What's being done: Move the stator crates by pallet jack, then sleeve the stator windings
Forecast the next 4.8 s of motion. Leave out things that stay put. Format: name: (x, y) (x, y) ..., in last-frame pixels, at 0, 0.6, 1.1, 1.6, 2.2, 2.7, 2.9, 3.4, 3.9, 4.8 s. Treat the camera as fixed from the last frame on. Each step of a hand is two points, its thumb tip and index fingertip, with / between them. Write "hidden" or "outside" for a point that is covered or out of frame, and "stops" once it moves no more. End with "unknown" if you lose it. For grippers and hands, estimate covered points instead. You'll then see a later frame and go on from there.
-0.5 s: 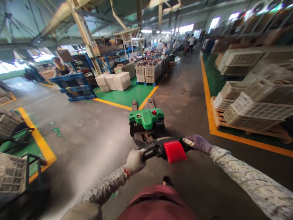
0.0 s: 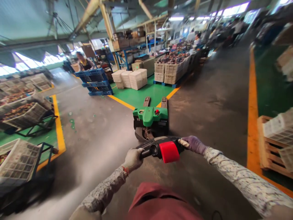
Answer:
green electric pallet jack: (150, 120) (144, 101) (142, 91) (140, 84) (142, 76) (144, 71) (146, 70) (151, 67) (153, 66) (158, 61)
left hand: (141, 159)/(145, 154) (137, 126)/(140, 124) (131, 110)/(134, 110) (132, 99)/(134, 99) (132, 88)/(134, 89) (133, 81)/(135, 81) (135, 79)/(137, 80) (138, 75)/(139, 75) (141, 73)/(142, 74) (144, 69)/(145, 69)
right hand: (177, 140)/(183, 148) (162, 111)/(167, 118) (153, 100)/(157, 106) (149, 90)/(153, 97) (147, 81)/(150, 87) (146, 78)/(148, 82) (148, 76)/(149, 80) (150, 73)/(151, 76) unknown

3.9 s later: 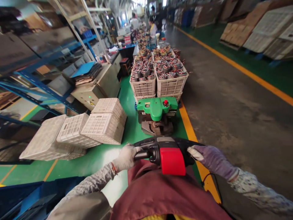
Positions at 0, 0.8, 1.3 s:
green electric pallet jack: (157, 112) (161, 91) (158, 94)
left hand: (137, 160)/(141, 155) (137, 139)/(141, 136) (140, 139)/(146, 136)

